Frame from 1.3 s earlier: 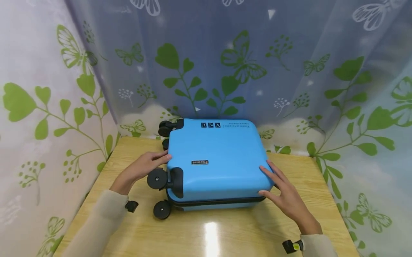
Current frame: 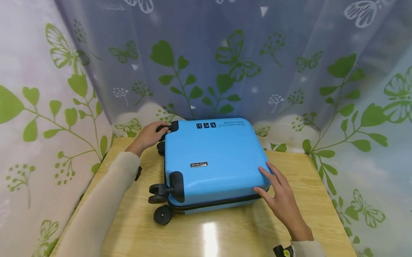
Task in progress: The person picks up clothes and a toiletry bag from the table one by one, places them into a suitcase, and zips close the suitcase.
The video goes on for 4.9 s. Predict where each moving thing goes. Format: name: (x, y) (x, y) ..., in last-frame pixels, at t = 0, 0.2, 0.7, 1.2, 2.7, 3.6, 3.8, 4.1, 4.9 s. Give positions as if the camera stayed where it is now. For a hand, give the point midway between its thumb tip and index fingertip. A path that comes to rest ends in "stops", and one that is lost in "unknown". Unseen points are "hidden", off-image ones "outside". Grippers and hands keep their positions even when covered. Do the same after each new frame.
blue hard-shell suitcase: (215, 161) (215, 162) (215, 163) (217, 166) (214, 166) (207, 164) (206, 164) (207, 163) (209, 161)
left hand: (171, 127) (170, 129) (164, 139) (161, 152) (174, 144) (166, 153) (168, 150) (169, 148) (170, 153)
right hand: (255, 176) (256, 175) (261, 170) (267, 165) (255, 169) (249, 155) (247, 161) (243, 170) (246, 159)

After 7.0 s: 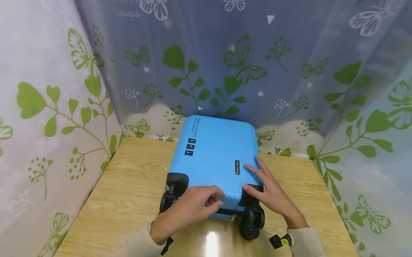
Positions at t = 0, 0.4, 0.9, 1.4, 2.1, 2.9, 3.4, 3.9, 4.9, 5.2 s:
left hand: (223, 197) (229, 214) (231, 222) (232, 220) (228, 216) (212, 214) (195, 210) (173, 209) (182, 157) (192, 156)
right hand: (243, 173) (242, 174) (241, 176) (237, 180) (234, 185) (233, 187) (235, 186) (239, 186) (250, 188) (251, 188)

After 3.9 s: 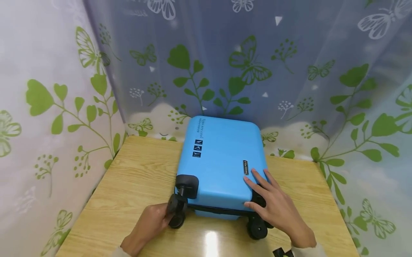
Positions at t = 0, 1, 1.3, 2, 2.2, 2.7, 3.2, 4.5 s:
left hand: (176, 208) (186, 157) (196, 156) (184, 177) (184, 191) (188, 212) (196, 224) (196, 224)
right hand: (243, 187) (254, 189) (254, 189) stops

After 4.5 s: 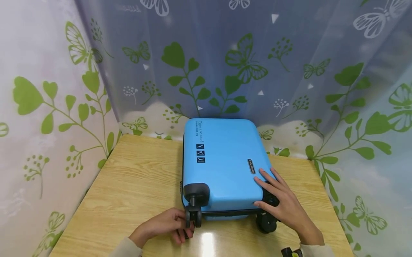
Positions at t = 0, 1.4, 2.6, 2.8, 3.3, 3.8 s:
left hand: (192, 223) (184, 214) (175, 179) (176, 170) (188, 155) (188, 155)
right hand: (253, 187) (254, 187) (254, 187) (257, 184) (266, 170) (264, 173)

